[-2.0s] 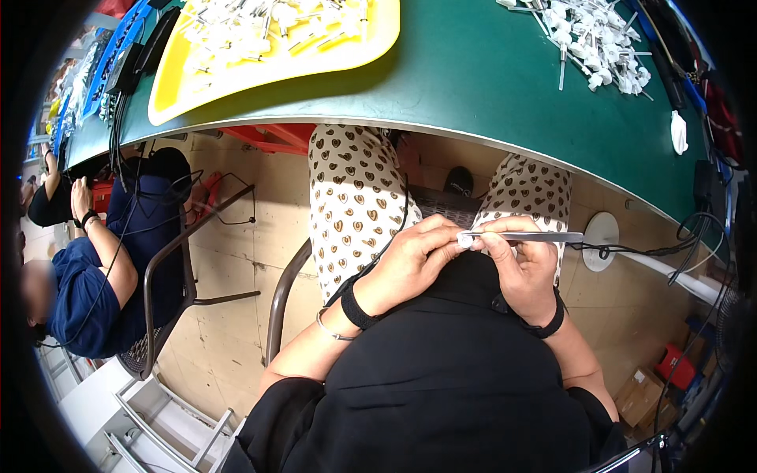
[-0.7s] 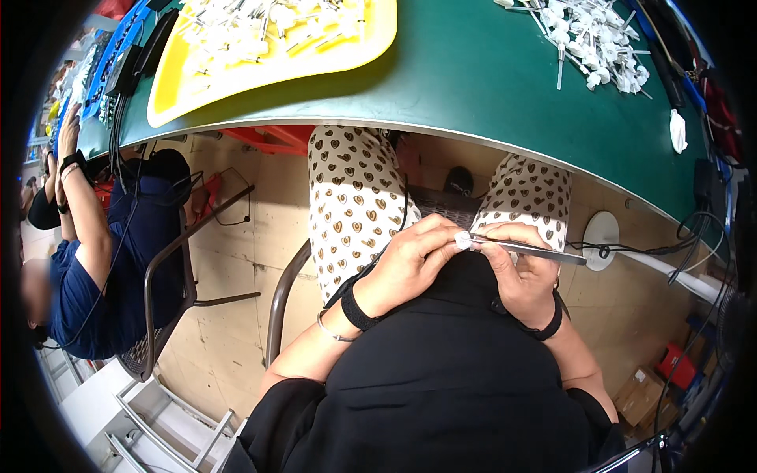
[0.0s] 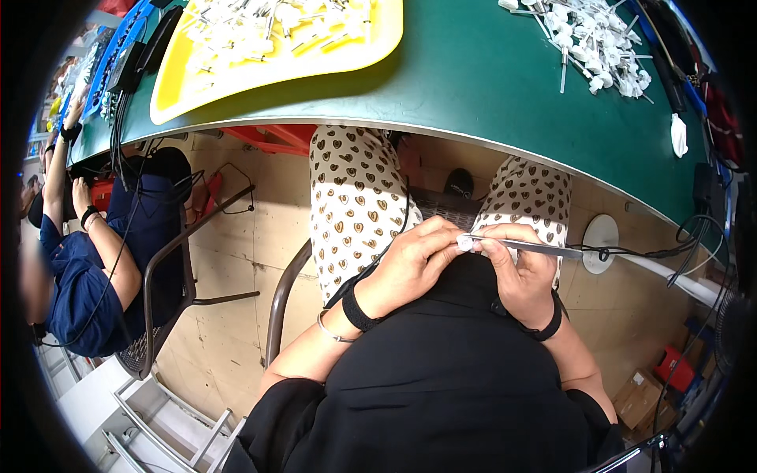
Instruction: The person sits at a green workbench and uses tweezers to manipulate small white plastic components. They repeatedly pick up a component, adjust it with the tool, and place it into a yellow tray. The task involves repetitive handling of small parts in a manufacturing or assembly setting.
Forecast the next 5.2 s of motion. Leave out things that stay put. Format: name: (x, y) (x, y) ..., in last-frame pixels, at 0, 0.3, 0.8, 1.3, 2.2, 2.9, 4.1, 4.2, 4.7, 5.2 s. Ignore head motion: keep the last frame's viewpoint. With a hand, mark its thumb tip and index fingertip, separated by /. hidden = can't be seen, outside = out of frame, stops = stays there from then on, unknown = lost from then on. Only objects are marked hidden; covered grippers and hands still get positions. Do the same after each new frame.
metal tweezers: (528, 246) (531, 244) (528, 247) (548, 245) (556, 261) (566, 251) (530, 239) stops
small white plastic component: hidden hidden hidden hidden hidden (480, 209) (464, 235) stops
left hand: (461, 250)/(468, 237) (461, 249)/(467, 239) (462, 249)/(467, 239) (454, 243)/(464, 221) (580, 81)/(552, 59) (477, 221)/(485, 206) (456, 242)/(460, 233) stops
right hand: (483, 242)/(485, 233) (486, 239)/(487, 231) (483, 241)/(486, 235) (500, 242)/(507, 230) (513, 255)/(520, 243) (529, 250)/(532, 232) (485, 235)/(488, 226) (485, 236)/(488, 227) stops

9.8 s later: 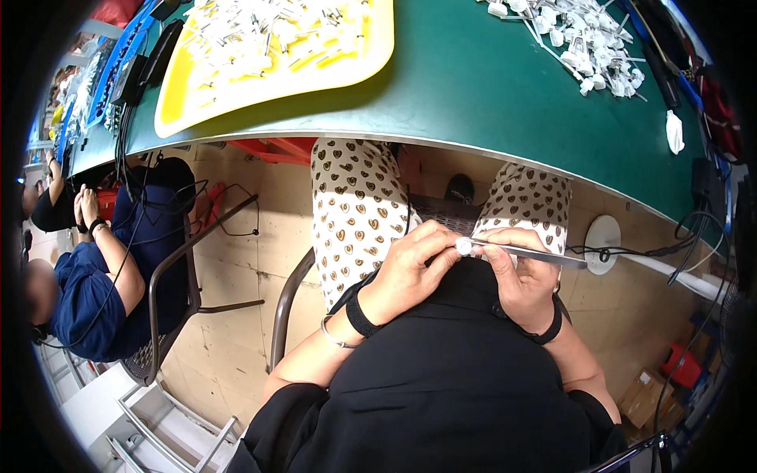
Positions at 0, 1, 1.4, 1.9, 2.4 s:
metal tweezers: (530, 253) (530, 250) (531, 249) (530, 249) (525, 237)

